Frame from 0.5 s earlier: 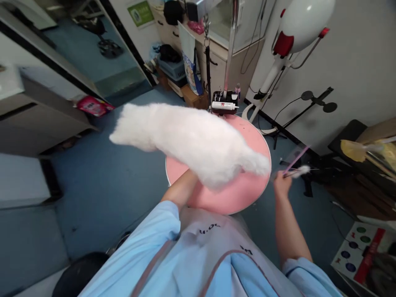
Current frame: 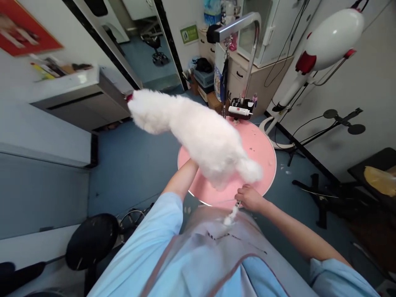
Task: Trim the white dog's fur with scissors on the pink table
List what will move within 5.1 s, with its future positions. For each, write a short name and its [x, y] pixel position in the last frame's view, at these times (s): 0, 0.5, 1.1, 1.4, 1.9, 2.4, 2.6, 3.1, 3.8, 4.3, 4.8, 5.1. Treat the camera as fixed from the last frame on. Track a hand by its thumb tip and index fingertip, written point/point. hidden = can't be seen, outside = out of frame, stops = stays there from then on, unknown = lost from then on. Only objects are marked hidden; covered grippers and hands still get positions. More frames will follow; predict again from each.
metal grooming scissors: [235, 210] [248, 204] [241, 163] [248, 165] [250, 169] [271, 166] [249, 166] [248, 177] [225, 169] [227, 173] [218, 171] [218, 173]
pink-purple grooming comb: [269, 186] [247, 197] [233, 157] [239, 160] [233, 161] [260, 151] [234, 159] [254, 169] [251, 173] stops
fluffy white dog: hidden [197, 128] [217, 133] [212, 136] [203, 132] [198, 134] [198, 133] [208, 131] [217, 128] [217, 124] [219, 130] [217, 132]
right hand: [239, 195]/[236, 197] [252, 207]/[251, 210] [231, 170]/[233, 173] [235, 172]/[236, 177] [236, 175]/[237, 177] [250, 165]/[249, 167] [239, 171]/[239, 173] [240, 189]/[242, 187] [228, 175]/[227, 171] [228, 178]/[227, 176] [217, 182]/[220, 177] [214, 184]/[217, 178]

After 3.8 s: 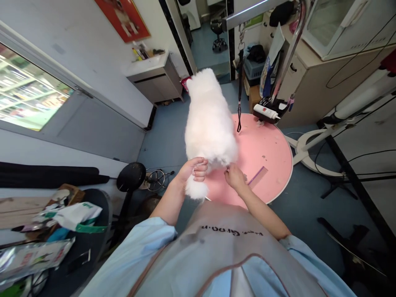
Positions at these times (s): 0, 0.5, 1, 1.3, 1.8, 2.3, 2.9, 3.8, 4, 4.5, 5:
metal grooming scissors: [226, 167] [228, 172] [219, 166] [218, 168] [218, 173] [220, 179] [214, 170] [221, 172] [223, 166] [223, 172] [225, 164]
fluffy white dog: [209, 124] [208, 119] [210, 124] [206, 126] [204, 130] [205, 129] [203, 124] [201, 125] [201, 127] [200, 128] [201, 123]
left hand: [205, 161]/[201, 164] [203, 149]/[199, 152] [203, 142]/[197, 141] [203, 146]/[198, 144] [203, 155]/[197, 154] [201, 153]/[196, 153] [197, 152]/[192, 153] [199, 145]/[194, 145] [198, 145]/[193, 145] [195, 148]/[190, 148] [196, 148]/[191, 148]
right hand: [227, 174]/[228, 170] [226, 177]/[227, 174] [214, 176]/[219, 172] [210, 176]/[216, 172] [215, 181]/[217, 177] [216, 183]/[217, 178] [211, 180]/[213, 176] [218, 180]/[220, 177] [223, 177]/[222, 174] [225, 179]/[224, 176] [223, 177]/[225, 172]

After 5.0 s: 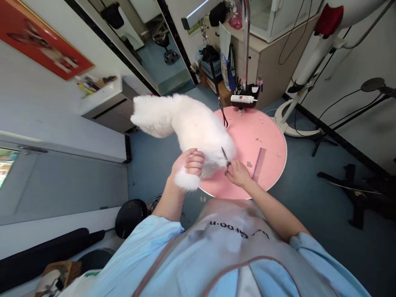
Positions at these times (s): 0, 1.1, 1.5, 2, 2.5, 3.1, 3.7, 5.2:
metal grooming scissors: [226, 159] [225, 153] [231, 167] [227, 169] [224, 166] [218, 163] [221, 165] [222, 162]
fluffy white dog: [193, 126] [187, 127] [187, 128] [191, 132] [189, 133] [188, 133] [192, 132] [189, 133]
left hand: [198, 153]/[193, 155] [195, 153]/[190, 156] [195, 154]/[190, 157] [194, 151]/[189, 154] [193, 147]/[188, 150] [195, 144]/[190, 147] [197, 143]/[191, 145] [194, 151]/[189, 153]
right hand: [230, 172]/[229, 167] [230, 166]/[229, 160] [233, 179]/[232, 177] [224, 178]/[226, 172] [225, 174]/[225, 171] [216, 174]/[219, 169] [223, 173]/[221, 168] [224, 172]/[225, 167]

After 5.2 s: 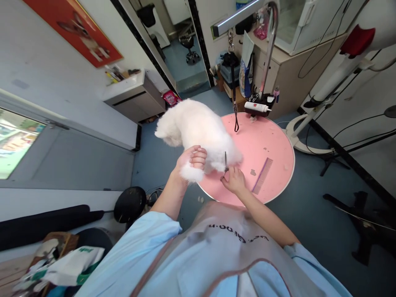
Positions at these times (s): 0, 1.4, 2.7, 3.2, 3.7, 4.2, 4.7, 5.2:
metal grooming scissors: [226, 165] [221, 156] [224, 157] [236, 173] [235, 181] [251, 177] [247, 188] [240, 178]
fluffy white dog: [199, 130] [198, 124] [196, 125] [205, 134] [208, 136] [206, 137] [206, 147] [200, 146]
left hand: [201, 149]/[197, 150] [200, 152]/[197, 156] [201, 155]/[198, 159] [212, 181]/[213, 188] [232, 189]/[230, 195] [210, 187]/[207, 187] [218, 177]/[217, 188] [214, 180]/[214, 188]
right hand: [226, 175]/[228, 170] [225, 170]/[225, 165] [224, 171]/[225, 166] [239, 186]/[239, 179] [245, 193]/[243, 185] [260, 189]/[257, 183] [245, 195]/[247, 189] [246, 189]/[243, 186]

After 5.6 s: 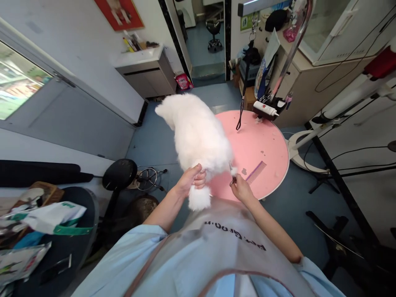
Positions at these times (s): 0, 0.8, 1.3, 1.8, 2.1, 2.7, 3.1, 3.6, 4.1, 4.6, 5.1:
metal grooming scissors: [233, 173] [231, 163] [222, 157] [223, 158] [223, 156] [225, 152] [224, 151] [226, 148] [225, 145] [221, 144] [227, 146]
fluffy white dog: [197, 134] [189, 126] [189, 125] [191, 125] [193, 124] [193, 123] [194, 122] [192, 120] [191, 121] [192, 124] [195, 131]
left hand: [201, 164]/[200, 173] [199, 163]/[199, 172] [193, 160]/[200, 164] [190, 163]/[196, 167] [190, 165]/[198, 167] [188, 165]/[195, 168] [188, 164]/[196, 166] [190, 163]/[197, 167] [193, 159]/[196, 166] [192, 163]/[197, 168] [194, 162]/[200, 167]
right hand: [232, 181]/[230, 179] [231, 178]/[231, 173] [230, 167]/[228, 164] [232, 163]/[228, 162] [229, 167]/[226, 161] [232, 160]/[228, 158] [233, 160]/[229, 157] [235, 157]/[231, 154] [232, 153]/[229, 149] [231, 152]/[228, 148] [233, 157]/[230, 152]

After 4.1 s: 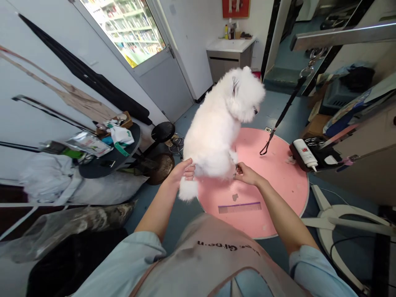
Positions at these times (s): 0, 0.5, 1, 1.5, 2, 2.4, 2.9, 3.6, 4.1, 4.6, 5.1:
metal grooming scissors: [235, 163] [231, 160] [234, 167] [226, 174] [232, 171] [229, 174] [229, 174] [230, 172] [224, 169] [232, 168] [229, 166]
fluffy white dog: [215, 126] [214, 129] [212, 137] [209, 139] [208, 132] [208, 129] [209, 124] [204, 120] [205, 121] stops
left hand: [194, 158]/[191, 166] [192, 161]/[190, 168] [194, 162]/[192, 169] [198, 164]/[193, 172] [201, 166]/[196, 174] [204, 166]/[199, 173] [211, 165]/[204, 170] [212, 168]/[205, 171] [212, 171]/[205, 176] [212, 175]/[205, 179] [211, 175]/[206, 179]
right hand: [235, 176]/[236, 169] [235, 173]/[235, 168] [232, 179]/[233, 173] [226, 185]/[229, 178] [228, 186]/[231, 181] [221, 185]/[225, 181] [223, 187]/[227, 180] [221, 185]/[227, 179] [218, 186]/[224, 179] [226, 182]/[229, 175] [223, 181]/[229, 173]

